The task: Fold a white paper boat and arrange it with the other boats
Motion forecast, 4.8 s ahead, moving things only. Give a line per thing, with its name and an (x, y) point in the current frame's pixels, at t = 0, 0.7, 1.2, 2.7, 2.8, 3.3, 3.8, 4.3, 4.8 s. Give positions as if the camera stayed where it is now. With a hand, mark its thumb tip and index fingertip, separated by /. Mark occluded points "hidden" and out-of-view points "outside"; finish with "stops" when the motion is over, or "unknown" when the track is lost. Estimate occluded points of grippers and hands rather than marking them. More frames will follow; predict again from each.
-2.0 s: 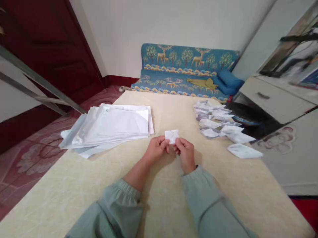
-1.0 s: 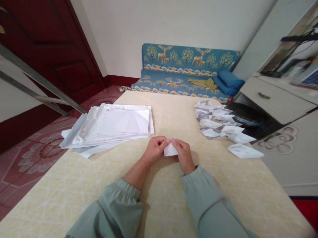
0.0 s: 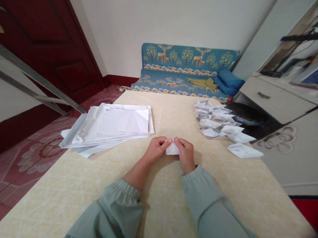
white folded paper boat: (172, 148) (175, 138) (174, 137) (171, 136) stops
right hand: (176, 139)/(176, 148) (178, 137)/(177, 146) (176, 137)/(175, 147) (179, 137)/(176, 140) stops

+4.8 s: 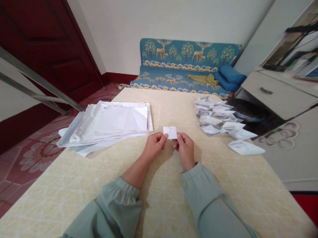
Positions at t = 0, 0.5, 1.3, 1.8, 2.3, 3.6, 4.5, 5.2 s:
white folded paper boat: (170, 133) (170, 133) (170, 133) (170, 133) (170, 133) (169, 132) (169, 134) (167, 139)
right hand: (178, 134)/(175, 137) (178, 134)/(175, 137) (178, 134)/(175, 137) (178, 134)/(174, 137) (178, 134)/(174, 137) (178, 133)/(174, 137) (173, 135)/(174, 144) (173, 135)/(174, 145)

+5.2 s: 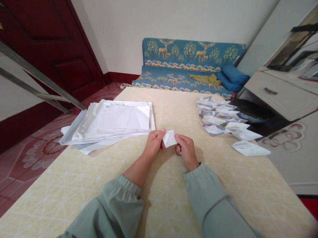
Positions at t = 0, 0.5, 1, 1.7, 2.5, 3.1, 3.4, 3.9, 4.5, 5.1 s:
white folded paper boat: (169, 139) (175, 136) (172, 132) (168, 131) (173, 134) (171, 134) (171, 135) stops
left hand: (166, 130)/(165, 143) (172, 136)/(174, 128) (170, 132)/(172, 127) (164, 130)/(169, 125) (171, 135)/(171, 132) (167, 134)/(171, 131) (167, 135)/(172, 132) (166, 135)/(168, 132) stops
right hand: (176, 135)/(177, 144) (182, 132)/(179, 142) (179, 135)/(179, 131) (176, 136)/(173, 133) (182, 133)/(182, 135) (180, 135)/(179, 135) (178, 136)/(178, 135) (178, 138)/(178, 138) stops

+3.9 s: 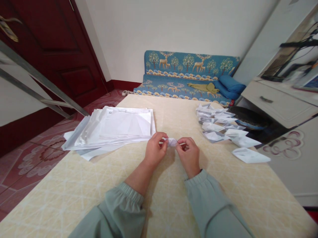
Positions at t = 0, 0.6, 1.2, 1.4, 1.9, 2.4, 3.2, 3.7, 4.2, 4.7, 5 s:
white folded paper boat: (172, 142) (172, 143) (172, 143) (173, 143) (171, 142) (173, 138) (170, 136) (171, 135) (171, 135) (175, 136) (173, 137)
left hand: (167, 141)/(169, 138) (167, 142)/(169, 141) (167, 142)/(169, 141) (167, 143)/(169, 141) (167, 143)/(169, 141) (163, 138)/(161, 137) (158, 133)/(155, 134) (159, 133)/(157, 134) (159, 135)/(159, 134) (162, 135)/(162, 137) (162, 135)/(161, 133)
right hand: (179, 145)/(178, 144) (180, 145)/(178, 144) (180, 145)/(178, 144) (180, 145)/(178, 144) (179, 145)/(177, 144) (184, 141)/(185, 140) (183, 142)/(183, 139) (184, 141)/(184, 137) (183, 142)/(182, 135) (188, 140)/(189, 140) (186, 140)/(186, 137)

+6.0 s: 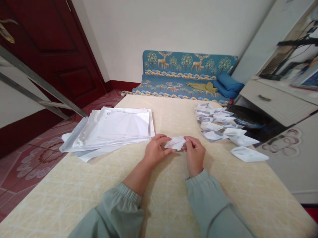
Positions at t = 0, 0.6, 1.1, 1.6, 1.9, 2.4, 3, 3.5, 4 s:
left hand: (175, 151)/(172, 140) (167, 143)/(167, 142) (170, 143)/(168, 140) (171, 147)/(171, 147) (171, 144)/(167, 144) (171, 143)/(164, 132) (170, 141)/(169, 137) (170, 142)/(169, 137) (171, 143)/(168, 141)
right hand: (188, 139)/(184, 138) (180, 144)/(179, 137) (176, 143)/(179, 144) (173, 147)/(171, 146) (173, 144)/(174, 145) (174, 143)/(179, 136) (173, 144)/(173, 144) stops

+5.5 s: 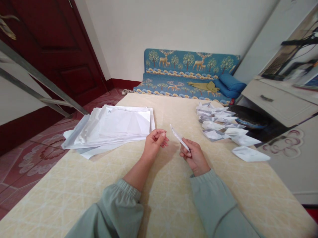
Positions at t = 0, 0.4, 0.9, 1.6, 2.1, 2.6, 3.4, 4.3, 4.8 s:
white folded paper boat: (180, 139) (177, 139) (175, 140) (171, 141) (170, 140) (169, 140) (171, 141) (172, 141) (186, 137)
left hand: (166, 133)/(166, 132) (174, 140)/(172, 138) (172, 139)/(171, 140) (167, 141)/(168, 145) (165, 135)/(167, 143) (174, 142)/(173, 143) (175, 143)/(169, 142) (174, 141)/(172, 142) (152, 129)/(149, 132)
right hand: (183, 139)/(184, 146) (180, 139)/(180, 145) (178, 140)/(176, 145) (174, 142)/(173, 147) (173, 143)/(173, 147) (175, 143)/(176, 141) (182, 141)/(180, 142) (176, 142)/(176, 144) (189, 138)/(191, 141)

